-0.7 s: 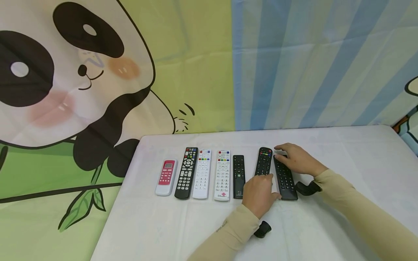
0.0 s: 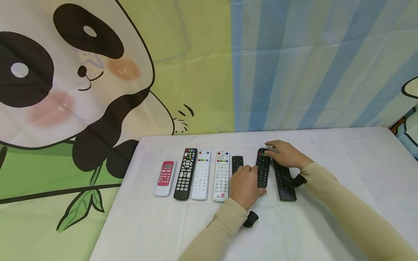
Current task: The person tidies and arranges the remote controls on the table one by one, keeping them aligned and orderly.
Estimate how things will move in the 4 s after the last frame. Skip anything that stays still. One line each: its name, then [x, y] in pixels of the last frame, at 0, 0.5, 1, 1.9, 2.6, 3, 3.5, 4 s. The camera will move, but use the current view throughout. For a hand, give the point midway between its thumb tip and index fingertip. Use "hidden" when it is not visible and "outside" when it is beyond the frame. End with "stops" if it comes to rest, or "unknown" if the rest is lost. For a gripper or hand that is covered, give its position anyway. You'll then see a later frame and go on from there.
black remote control with rounded top and colored buttons: [263, 167] [263, 167] [263, 168] [261, 167] [260, 168] [259, 171] [260, 175] [259, 176]
left hand: [261, 179] [259, 182] [258, 184] [257, 185] [257, 186] [256, 189] [258, 194] [257, 195]
right hand: [264, 148] [261, 148] [260, 148] [257, 146] [254, 146] [252, 150] [254, 154] [252, 156]

